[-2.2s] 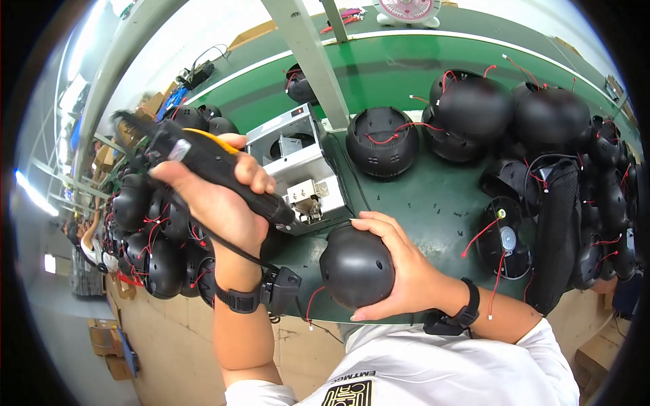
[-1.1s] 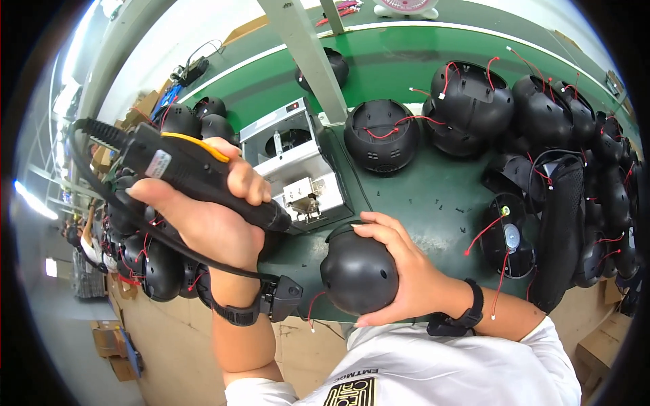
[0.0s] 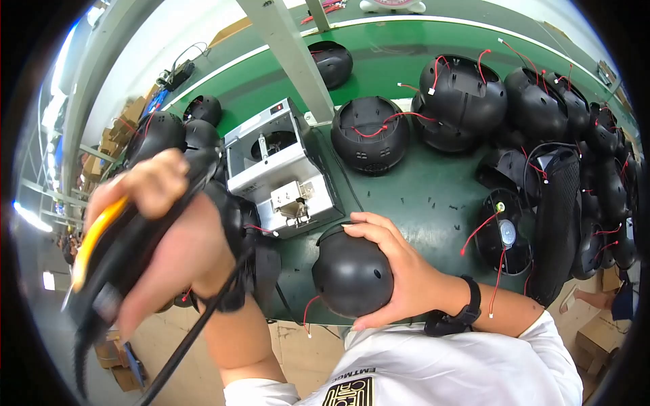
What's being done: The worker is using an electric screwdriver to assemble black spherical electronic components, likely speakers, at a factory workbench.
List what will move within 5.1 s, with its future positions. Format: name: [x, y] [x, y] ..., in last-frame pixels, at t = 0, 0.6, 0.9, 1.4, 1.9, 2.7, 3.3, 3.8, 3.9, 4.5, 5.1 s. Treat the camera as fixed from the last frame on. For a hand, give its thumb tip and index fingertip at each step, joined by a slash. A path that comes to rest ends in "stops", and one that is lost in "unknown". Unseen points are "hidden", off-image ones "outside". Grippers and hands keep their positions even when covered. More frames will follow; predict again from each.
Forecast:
black electric screwdriver with orange lever: [132, 239] [209, 165] [177, 213] [216, 249] [270, 189] [218, 170] [211, 204] [179, 203] [157, 189] [210, 150] [205, 151]
black spherical speaker shell with red wire: [352, 272] [354, 270] [355, 269] [341, 275] [344, 279] [363, 268] [362, 261] stops
left hand: [107, 315]/[134, 141] [145, 183]/[241, 141] [83, 254]/[175, 166] [80, 215]/[194, 178] [196, 149]/[286, 166] [129, 174]/[230, 140] [120, 173]/[221, 154] [78, 179]/[154, 148] [64, 213]/[140, 138] [127, 167]/[226, 131] [127, 155]/[226, 127]

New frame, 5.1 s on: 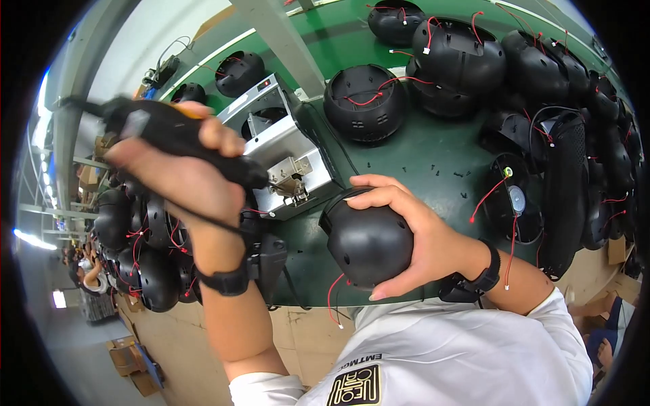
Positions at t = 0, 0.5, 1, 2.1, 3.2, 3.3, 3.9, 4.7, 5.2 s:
black electric screwdriver with orange lever: [183, 140] [188, 150] [180, 182] [156, 218] [189, 169] [196, 175] [143, 224] [156, 210] [206, 204]
left hand: [102, 158]/[204, 112] [105, 193]/[208, 122] [111, 242]/[199, 137] [99, 282]/[154, 169] [119, 219]/[226, 138] [120, 226]/[226, 142] [58, 243]/[114, 171] [71, 255]/[148, 159] [95, 211]/[235, 170]

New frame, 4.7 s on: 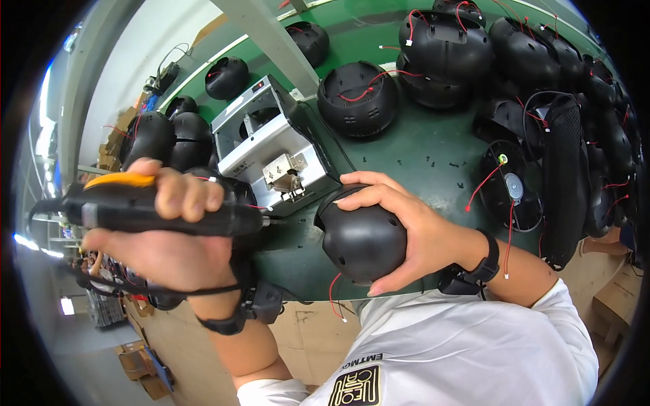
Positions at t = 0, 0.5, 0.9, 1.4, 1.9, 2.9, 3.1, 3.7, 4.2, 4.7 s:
black electric screwdriver with orange lever: [157, 209] [205, 195] [228, 221] [187, 122] [161, 183] [217, 203] [131, 252] [338, 212] [339, 220] [339, 220]
black spherical speaker shell with red wire: [363, 236] [358, 240] [353, 274] [339, 262] [344, 248] [371, 289] [441, 383] outside outside outside
black spherical speaker shell with red wire: [308, 44] [308, 44] [308, 44] [308, 44] [308, 44] [308, 44] [308, 44] [308, 44] outside [390, 27]
left hand: [78, 252]/[148, 161] [100, 206]/[222, 165] [155, 220]/[231, 256] [102, 180]/[195, 114] [82, 212]/[143, 146] [123, 225]/[209, 269] [74, 283]/[100, 238] [381, 229]/[347, 180] [394, 10]/outside [404, 51]/[371, 19]
right hand: [374, 287]/[343, 208] [376, 286]/[339, 216] [371, 296]/[330, 238] [374, 279]/[343, 196] [374, 278]/[344, 192] [368, 299]/[336, 233] [417, 350]/[383, 266] outside outside [491, 25]/[487, 22]

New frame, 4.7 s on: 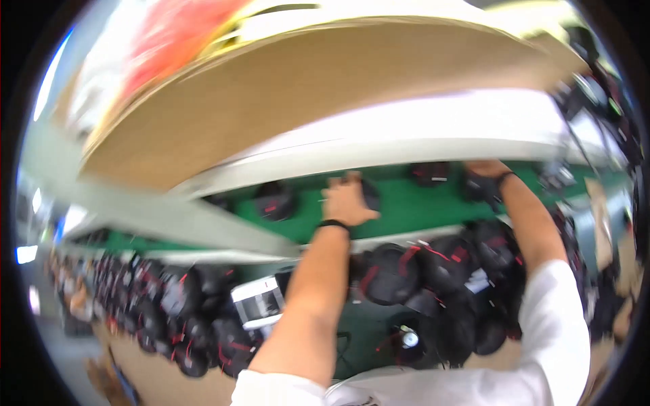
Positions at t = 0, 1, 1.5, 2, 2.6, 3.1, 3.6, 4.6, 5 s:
black spherical speaker shell with red wire: [361, 197] [306, 371] [257, 395] [99, 340] [132, 312] [142, 313] [146, 320] hidden hidden
black spherical speaker shell with grille: hidden [468, 158] [440, 260] [215, 348] [198, 302] [190, 302] [182, 310] [73, 302] [62, 200]
left hand: [367, 218]/[348, 177] [334, 404]/[271, 342] outside/[229, 369] [98, 348]/[83, 336] [145, 325]/[120, 298] [157, 330]/[138, 301] [157, 336]/[131, 307] [96, 333]/[53, 282] [66, 196]/[53, 206]
right hand: [456, 165]/[454, 159] [476, 175]/[467, 138] [472, 273]/[438, 190] [252, 388]/[222, 285] [210, 336]/[212, 244] [193, 333]/[198, 251] [179, 339]/[186, 261] [119, 338]/[74, 294] [220, 264]/[219, 235]

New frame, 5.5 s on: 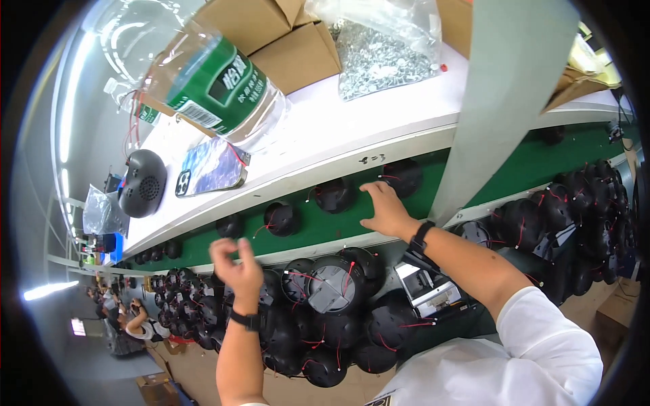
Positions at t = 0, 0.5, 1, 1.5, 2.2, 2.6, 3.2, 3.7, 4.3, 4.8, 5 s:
black spherical speaker shell with red wire: [281, 218] [277, 216] [272, 214] [267, 211] [228, 252] [169, 313] [124, 213] [77, 259] [77, 259] hidden hidden
black spherical speaker shell with red wire: [334, 194] [332, 195] [329, 196] [326, 198] [326, 202] [338, 240] [340, 341] [280, 336] [126, 230] [126, 209] hidden
left hand: [241, 240]/[229, 242] [294, 222]/[279, 207] [302, 229]/[290, 214] [276, 208]/[243, 199] [228, 248]/[206, 244] [160, 315]/[153, 299] [121, 202]/[100, 219] [321, 385]/[258, 305] [147, 226]/[107, 235] [122, 322]/[107, 296] outside/[373, 405]
right hand: [364, 222]/[363, 189] [335, 231]/[337, 205] [333, 231]/[336, 202] [325, 222]/[335, 171] [332, 233]/[332, 166] [363, 277]/[333, 194] [385, 380]/[319, 277] [325, 372]/[269, 264] [479, 265]/[493, 238] [579, 238]/[590, 223] [611, 276]/[630, 239]

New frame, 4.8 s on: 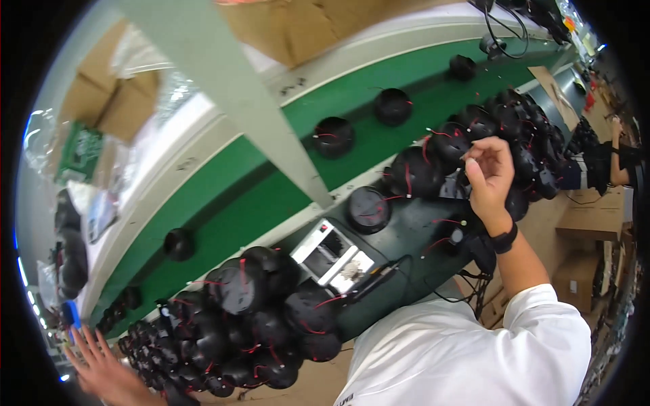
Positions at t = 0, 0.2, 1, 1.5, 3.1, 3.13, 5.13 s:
black spherical speaker shell with red wire: [392, 107] [392, 107] [392, 107] [392, 107] [409, 193] [408, 193] [344, 187]
left hand: [92, 356]/[77, 338] outside/[326, 389] [424, 247]/[416, 246] [435, 305]/[428, 302] [448, 248]/[381, 229] [450, 250]/[382, 229] [381, 302]/[370, 303]
right hand: [472, 164]/[482, 144] [519, 187]/[531, 134] [455, 66]/[456, 38] [416, 69]/[414, 47] [428, 251]/[401, 214] [428, 249]/[400, 212] [369, 221]/[332, 175]

